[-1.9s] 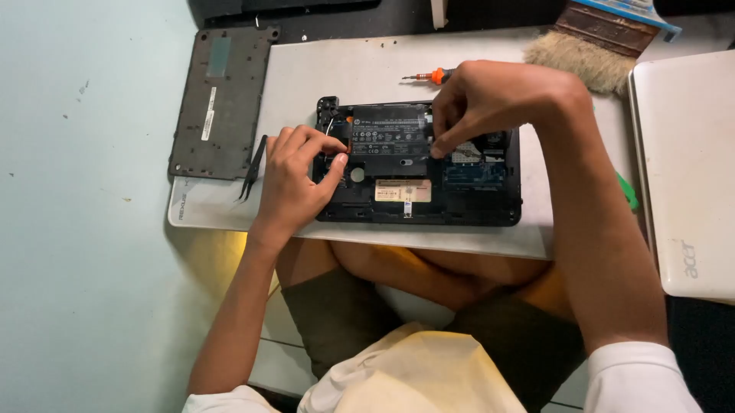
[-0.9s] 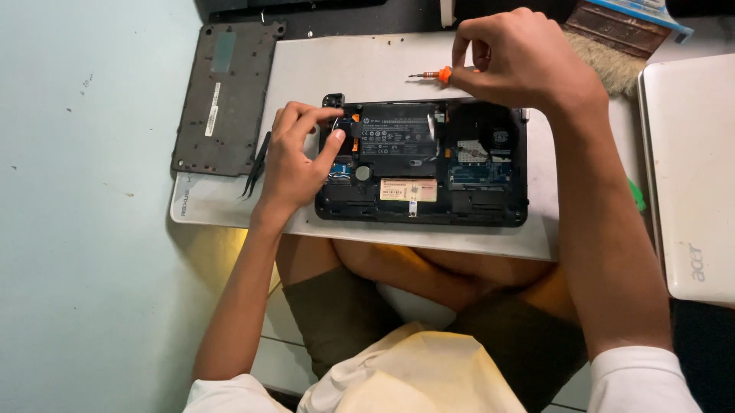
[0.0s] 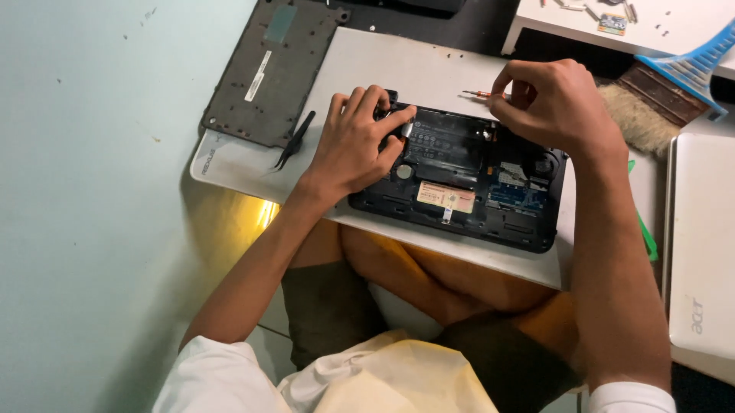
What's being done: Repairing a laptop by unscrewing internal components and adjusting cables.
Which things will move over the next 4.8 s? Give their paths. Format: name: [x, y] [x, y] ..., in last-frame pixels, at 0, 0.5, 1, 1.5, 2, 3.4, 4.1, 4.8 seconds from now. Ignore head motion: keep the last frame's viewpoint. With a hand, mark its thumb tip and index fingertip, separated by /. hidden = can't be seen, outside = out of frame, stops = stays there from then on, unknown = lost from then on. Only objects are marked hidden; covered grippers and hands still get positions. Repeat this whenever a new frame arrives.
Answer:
orange and black screwdriver: [496, 99] [515, 96] [530, 89] [523, 74] [512, 71] [510, 62] [509, 61] [508, 69]
black tweezers: [294, 141] [294, 141] [294, 141] [294, 141] [294, 141] [279, 136] [291, 144] [393, 45]
left hand: [395, 137]/[411, 111] [413, 148]/[424, 106] [429, 152]/[438, 99] [426, 148]/[430, 107] [405, 142]/[405, 103] [284, 150]/[286, 130] [307, 150]/[314, 141] [334, 46]/[298, 22]
right hand: [495, 105]/[501, 93] [528, 75]/[531, 71] [532, 97]/[537, 82] [522, 85]/[529, 73] [509, 81]/[513, 66] [511, 77]/[519, 56] [510, 74]/[518, 52] [508, 82]/[513, 61]

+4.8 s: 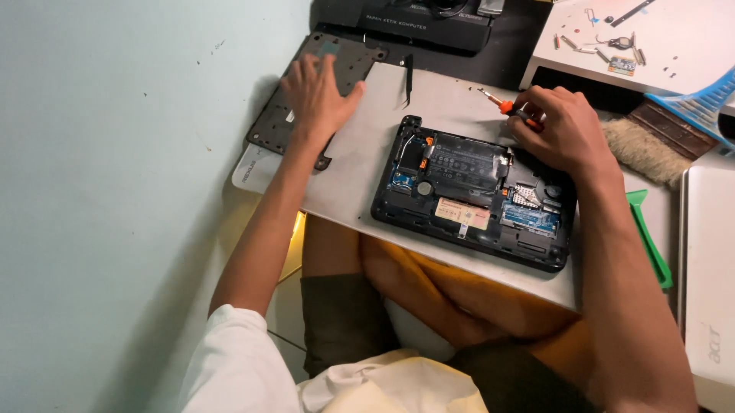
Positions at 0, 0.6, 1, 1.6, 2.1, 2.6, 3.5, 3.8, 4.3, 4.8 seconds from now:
orange and black screwdriver: [517, 112] [518, 110] [522, 108] [534, 87] [561, 127] [572, 154] [600, 221] [597, 220] [584, 220] [564, 224]
dark laptop bottom cover: [312, 101] [316, 100] [323, 112] [335, 106] stops
opened black laptop: [475, 195] [475, 195] [475, 195] [475, 195] [475, 195] [475, 195] [475, 195] [475, 195] [475, 195] [495, 191]
left hand: [360, 83]/[330, 61] [352, 125]/[302, 76] [341, 142]/[315, 87] [383, 143]/[381, 131] [415, 175]/[421, 155] [414, 172]/[419, 153] [425, 177]/[430, 158] [425, 178]/[429, 158] [424, 176]/[429, 157] [493, 234]/[508, 210]
right hand: [516, 124]/[520, 107] [517, 122]/[522, 106] [521, 119]/[525, 101] [537, 103]/[540, 90] [540, 119]/[548, 122] unknown

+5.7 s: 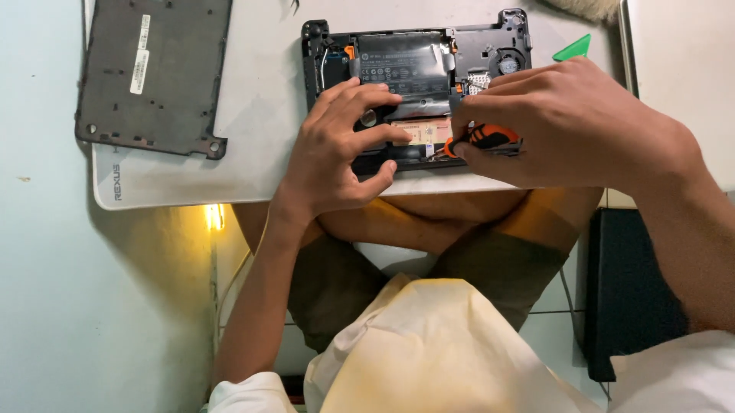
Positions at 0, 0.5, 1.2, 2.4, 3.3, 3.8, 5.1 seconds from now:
orange and black screwdriver: [477, 138] [467, 144] [448, 136] [445, 136] [454, 142] [446, 150] outside
left hand: [391, 161]/[402, 141] [397, 160]/[405, 140] [435, 170]/[435, 139] [440, 172]/[443, 144] [441, 166]/[440, 156] [434, 174]/[447, 128] outside
right hand: [476, 146]/[468, 132] [466, 159]/[460, 129] [416, 151]/[450, 121] [420, 150]/[437, 108] [420, 149]/[479, 143] [437, 164]/[451, 116] outside

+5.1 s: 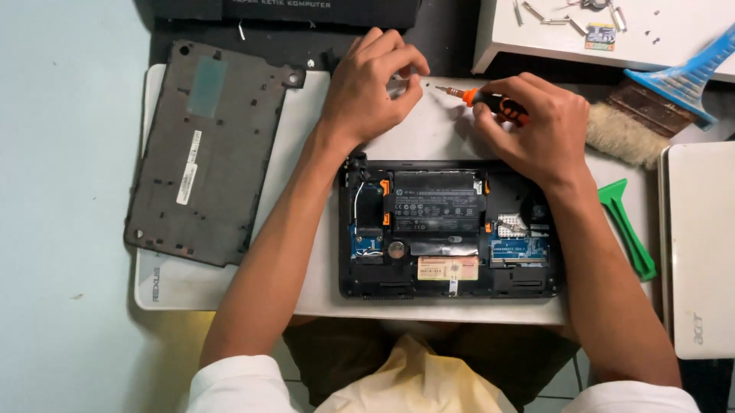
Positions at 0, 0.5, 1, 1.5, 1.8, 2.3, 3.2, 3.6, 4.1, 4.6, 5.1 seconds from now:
orange and black screwdriver: [491, 103] [481, 102] [473, 97] [478, 96] [487, 93] [489, 91] [494, 91] [490, 92] [489, 92] [527, 76] [511, 93]
left hand: [412, 73]/[418, 73] [408, 75]/[420, 73] [409, 72]/[420, 73] [424, 73]/[425, 74] [431, 66]/[435, 67] [427, 63]/[430, 69] [425, 69]/[426, 70] [425, 74]/[426, 75] [430, 79]/[431, 80] [412, 53]/[419, 41] [398, 89]/[403, 89]
right hand: [481, 107]/[487, 90] [474, 109]/[481, 92] [465, 108]/[474, 85] [470, 108]/[477, 87] [474, 100]/[482, 77] [474, 99]/[482, 77] [482, 97]/[489, 75] [480, 99]/[484, 77] [486, 105]/[484, 79] [511, 82]/[527, 65] [500, 91]/[510, 78]

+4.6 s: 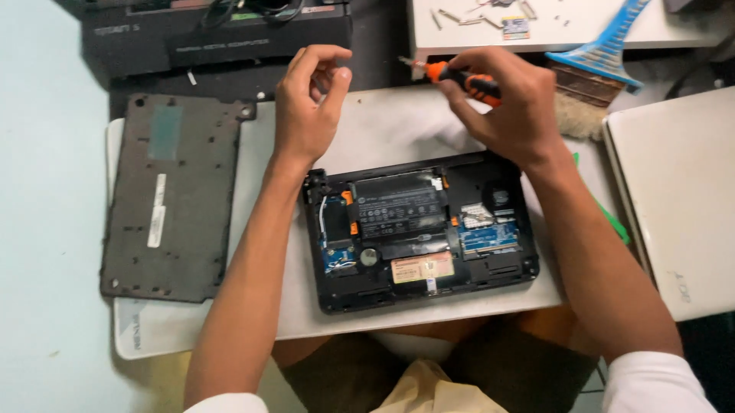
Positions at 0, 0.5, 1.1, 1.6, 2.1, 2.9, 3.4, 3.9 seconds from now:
orange and black screwdriver: [457, 78] [449, 95] [444, 99] [440, 104] [439, 104] [572, 46] [512, 55] hidden
opened black laptop: [420, 232] [420, 232] [420, 232] [420, 232] [420, 232] [420, 232] [420, 232] [405, 251]
small wireless card: [516, 29] [516, 29] [516, 29] [516, 29] [516, 29] [516, 29] [492, 37] hidden
left hand: [347, 78]/[351, 67] [347, 113]/[351, 111] [343, 115]/[352, 114] [349, 114]/[352, 112] [349, 107]/[355, 108] [348, 92]/[353, 92] [370, 123]/[364, 134] [409, 201]/[395, 184]
right hand: [445, 86]/[453, 68] [438, 96]/[443, 83] [434, 101]/[438, 89] [429, 105]/[433, 93] [429, 105]/[433, 92] [541, 19]/[565, 23] [488, 59]/[498, 30] [531, 33]/[546, 63]

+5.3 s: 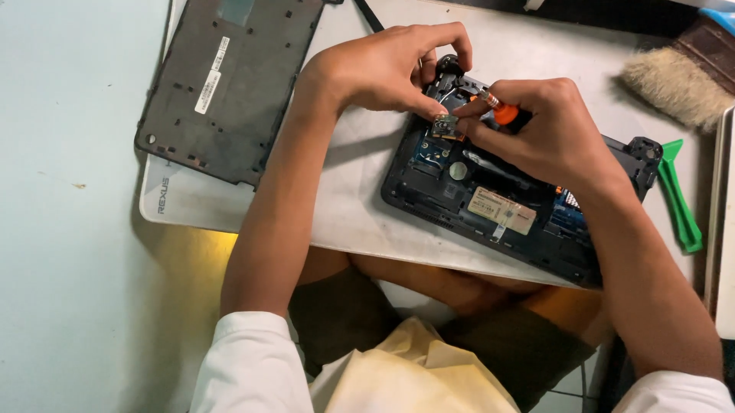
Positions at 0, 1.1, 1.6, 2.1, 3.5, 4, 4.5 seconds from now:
orange and black screwdriver: [508, 115] [484, 129] [478, 133] [477, 138] [537, 113] [518, 117] [524, 114]
small wireless card: [447, 126] [430, 152] [428, 151] [427, 151] [434, 158] stops
left hand: [433, 120]/[459, 68] [405, 132]/[462, 74] [401, 131]/[462, 72] [406, 134]/[461, 73] [414, 154]/[460, 75] stops
right hand: [466, 130]/[460, 114] [455, 154]/[452, 144] [454, 159]/[450, 151] [451, 164]/[446, 146] [543, 140]/[540, 102] [520, 139]/[523, 94] [524, 139]/[524, 98]

